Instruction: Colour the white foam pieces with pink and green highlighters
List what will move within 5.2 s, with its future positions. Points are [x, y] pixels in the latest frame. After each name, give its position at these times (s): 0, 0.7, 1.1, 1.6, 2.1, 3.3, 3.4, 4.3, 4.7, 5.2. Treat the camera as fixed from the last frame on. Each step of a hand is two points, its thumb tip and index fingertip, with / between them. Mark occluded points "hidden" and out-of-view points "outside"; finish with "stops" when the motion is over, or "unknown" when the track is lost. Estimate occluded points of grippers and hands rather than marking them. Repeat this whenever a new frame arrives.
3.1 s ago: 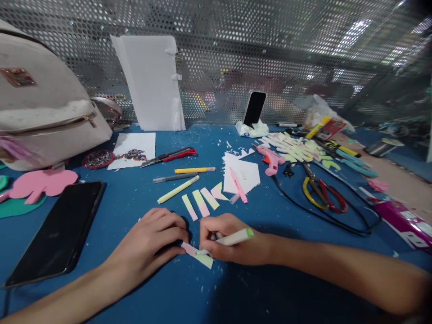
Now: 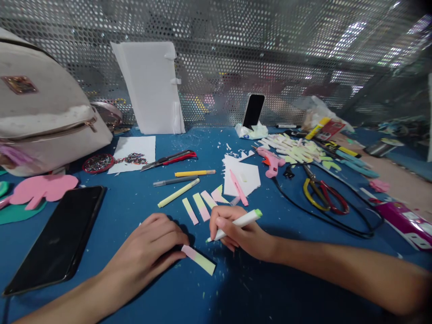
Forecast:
green highlighter with white barrel: [235, 226] [234, 225] [234, 226] [234, 225] [233, 226] [230, 246] [229, 245] [227, 241] [229, 245] [227, 241]
right hand: [214, 219]/[215, 240] [213, 218]/[214, 240] [212, 220]/[215, 240] [212, 220]/[215, 241] [212, 222]/[214, 242] [205, 252]/[209, 258] [205, 253]/[210, 259] [204, 246]/[209, 253] [204, 258]/[213, 263] [206, 248]/[210, 258]

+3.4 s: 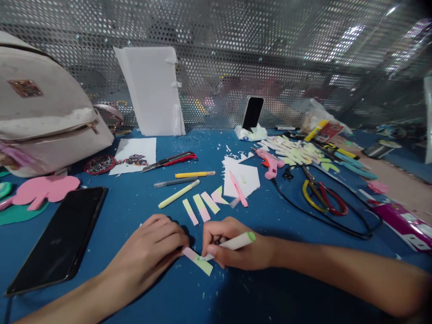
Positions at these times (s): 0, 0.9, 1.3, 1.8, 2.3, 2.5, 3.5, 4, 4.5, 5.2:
right hand: [206, 253]/[210, 259] [205, 247]/[210, 253] [204, 258]/[213, 263] [206, 248]/[211, 258] [205, 262]/[208, 263] [205, 250]/[206, 256] [206, 247]/[217, 256] [207, 254]/[222, 262] [207, 249]/[223, 260] [210, 246]/[209, 255]

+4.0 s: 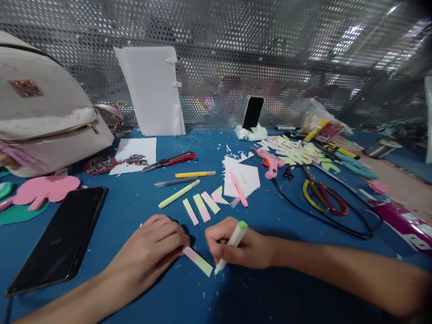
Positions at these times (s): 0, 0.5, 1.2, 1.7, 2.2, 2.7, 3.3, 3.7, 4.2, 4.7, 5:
right hand: [208, 253]/[223, 262] [208, 249]/[223, 259] [210, 246]/[209, 255] [207, 256]/[204, 258] [206, 262]/[202, 262] [204, 258]/[206, 260] [204, 256]/[208, 260] [205, 253]/[207, 256] [206, 254]/[209, 258] [207, 249]/[209, 255] [209, 250]/[210, 257]

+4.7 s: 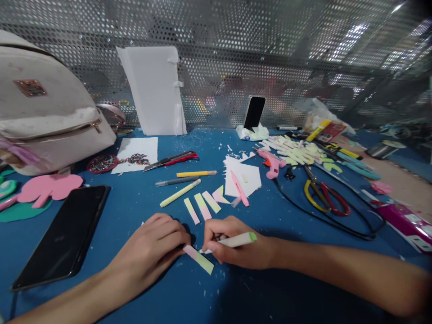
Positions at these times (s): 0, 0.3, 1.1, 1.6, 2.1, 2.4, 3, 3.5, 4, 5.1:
green highlighter with white barrel: [229, 243] [231, 244] [237, 249] [234, 247] stops
pink and green foam strip: [198, 258] [198, 259] [187, 228] [188, 229] [184, 229] [182, 230] [182, 228] [185, 225] [191, 218] [194, 215]
left hand: [185, 245]/[192, 248] [185, 245]/[191, 246] [170, 214]/[181, 210] [171, 219]/[187, 219] [170, 216]/[183, 217] [169, 216]/[182, 217] [167, 222]/[175, 228] [178, 242]/[188, 238] [178, 233]/[190, 226] [150, 216]/[170, 220]
right hand: [207, 248]/[210, 254] [210, 249]/[211, 256] [215, 255]/[217, 264] [214, 253]/[213, 262] stops

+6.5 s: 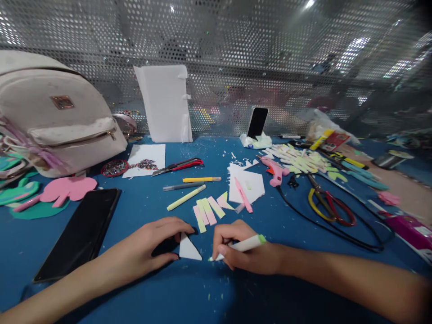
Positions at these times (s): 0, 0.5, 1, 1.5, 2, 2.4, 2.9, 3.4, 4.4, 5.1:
green highlighter with white barrel: [238, 248] [243, 239] [249, 241] [244, 266] [237, 264] [237, 267] [242, 272] [248, 285] [241, 283] [240, 272]
white foam triangle: [188, 248] [194, 259] [197, 265] [196, 259] [195, 259] [196, 260] [194, 258] stops
left hand: [177, 249]/[195, 235] [187, 262]/[198, 246] [187, 261]/[207, 256] [175, 267]/[198, 266] [176, 266]/[196, 268] [175, 266]/[197, 268] [177, 270]/[195, 268] [175, 269]/[195, 269] [176, 262]/[194, 272] [174, 263]/[195, 273]
right hand: [217, 249]/[217, 259] [226, 236]/[213, 246] [229, 240]/[214, 247] [219, 271]/[213, 268] [214, 264]/[212, 255] [216, 263]/[211, 259] [218, 284]/[218, 275] [222, 303]/[220, 294] [220, 298]/[215, 293] [223, 299]/[213, 285]

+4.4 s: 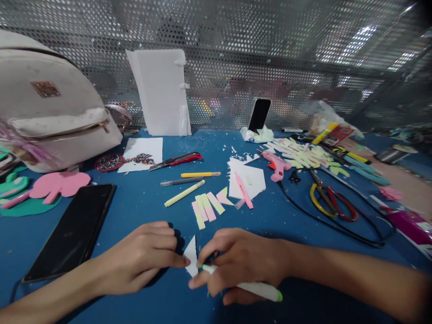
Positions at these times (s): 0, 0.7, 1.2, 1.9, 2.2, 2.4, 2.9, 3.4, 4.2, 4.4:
green highlighter with white barrel: [241, 283] [240, 272] [240, 266] [240, 265] [240, 265] [240, 265] [233, 254] [235, 268] [234, 257] [236, 271]
left hand: [172, 263]/[192, 271] [171, 265]/[193, 272] [170, 275]/[187, 279] [166, 269]/[173, 280] [170, 268]/[189, 270] [170, 268]/[190, 270] stops
right hand: [219, 298]/[214, 294] [222, 300]/[212, 285] [216, 280]/[199, 269] [217, 278]/[196, 267] [218, 280]/[203, 272] [217, 281]/[203, 272] [213, 256]/[206, 250] [213, 270]/[204, 261] [214, 256]/[206, 252] [214, 271]/[206, 267]

